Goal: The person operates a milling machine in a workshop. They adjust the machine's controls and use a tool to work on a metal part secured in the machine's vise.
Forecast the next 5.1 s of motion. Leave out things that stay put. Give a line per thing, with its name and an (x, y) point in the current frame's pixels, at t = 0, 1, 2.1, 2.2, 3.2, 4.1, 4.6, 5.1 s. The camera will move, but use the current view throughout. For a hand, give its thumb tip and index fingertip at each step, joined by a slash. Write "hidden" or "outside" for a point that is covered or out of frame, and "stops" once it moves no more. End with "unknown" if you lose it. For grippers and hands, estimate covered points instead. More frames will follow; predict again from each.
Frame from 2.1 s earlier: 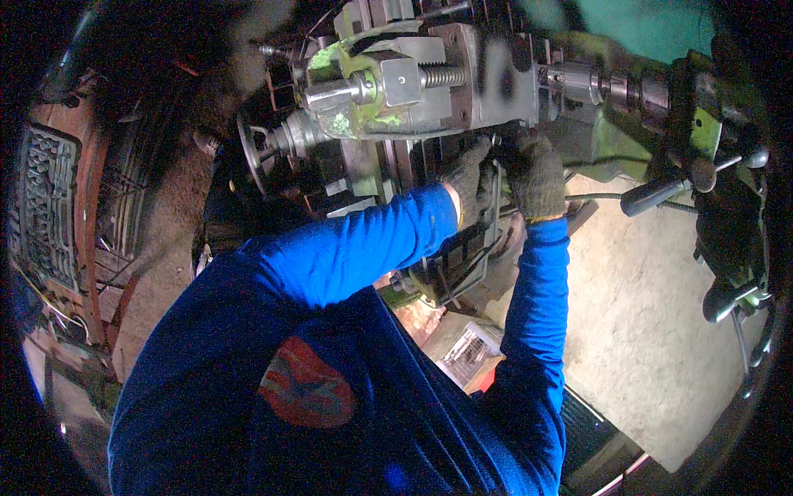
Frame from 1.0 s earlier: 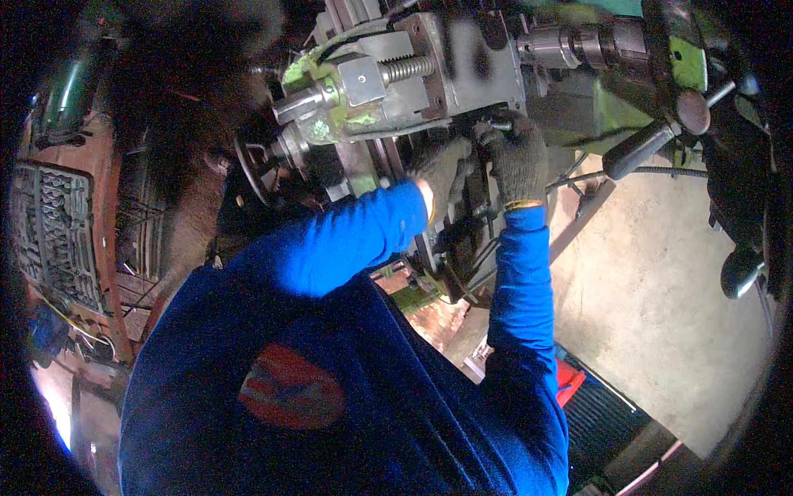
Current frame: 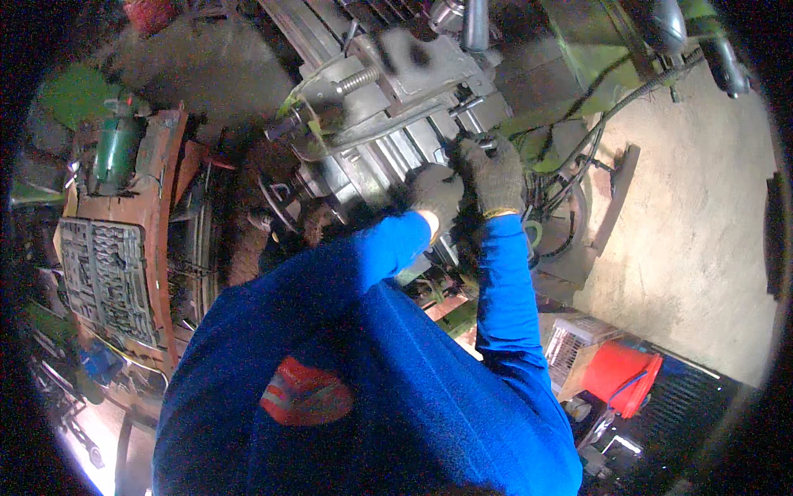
steel T-slot bolt with nut: (486, 144) (470, 143) hidden hidden hidden (513, 209) (518, 220) (440, 202)
left hand: (462, 182)/(456, 176) (437, 155)/(438, 133) (479, 169)/(476, 162) (479, 170)/(476, 163) (466, 169)/(465, 157) (476, 214)/(480, 204) (467, 204)/(469, 187) (394, 194)/(405, 189)
right hand: (466, 143)/(477, 140) (482, 163)/(483, 157) (488, 163)/(506, 165) (487, 164)/(505, 166) (469, 173)/(482, 169) (490, 206)/(497, 200) (478, 215)/(476, 203) (403, 202)/(412, 197)

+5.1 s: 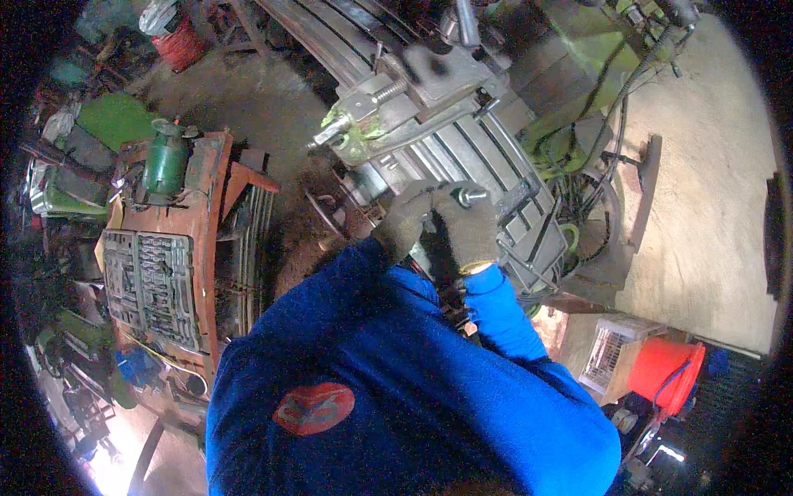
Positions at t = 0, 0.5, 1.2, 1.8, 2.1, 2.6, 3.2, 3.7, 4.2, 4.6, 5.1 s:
steel T-slot bolt with nut: (472, 195) (372, 226) (386, 232) (391, 194) (341, 188) (239, 270) (217, 293) (200, 294) (199, 296) (188, 298) (195, 312)
left hand: (430, 193)/(440, 188) (358, 238)/(374, 229) (368, 238)/(377, 223) (370, 194)/(373, 185) (332, 191)/(337, 180) (238, 281)/(240, 268) (217, 301)/(217, 291) (194, 308)/(198, 301) (202, 309)/(202, 306) (190, 308)/(193, 306) (198, 318)/(200, 312)
right hand: (439, 198)/(447, 194) (336, 234)/(360, 230) (358, 235)/(374, 213) (392, 193)/(389, 164) (337, 192)/(334, 179) (237, 255)/(233, 251) (222, 286)/(213, 282) (199, 280)/(201, 283) (185, 290)/(191, 278) (180, 293)/(183, 284) (182, 310)/(187, 297)

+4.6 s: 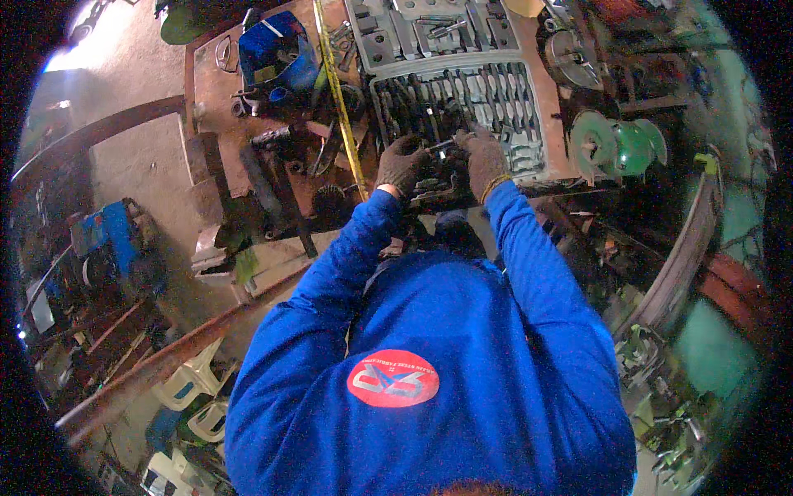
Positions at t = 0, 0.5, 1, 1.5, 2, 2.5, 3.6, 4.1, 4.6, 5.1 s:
steel T-slot bolt with nut: (441, 145) (436, 172) (447, 139) (526, 256) (515, 264) stops
left hand: (427, 149)/(419, 142) (429, 178)/(426, 167) (426, 151)/(417, 136) (433, 145)/(424, 125) (433, 147)/(429, 126) stops
right hand: (456, 141)/(461, 135) (447, 164)/(453, 153) (458, 146)/(473, 131) (499, 260)/(501, 257) (498, 282)/(501, 277) (507, 270)/(512, 266) (505, 275)/(507, 275) stops

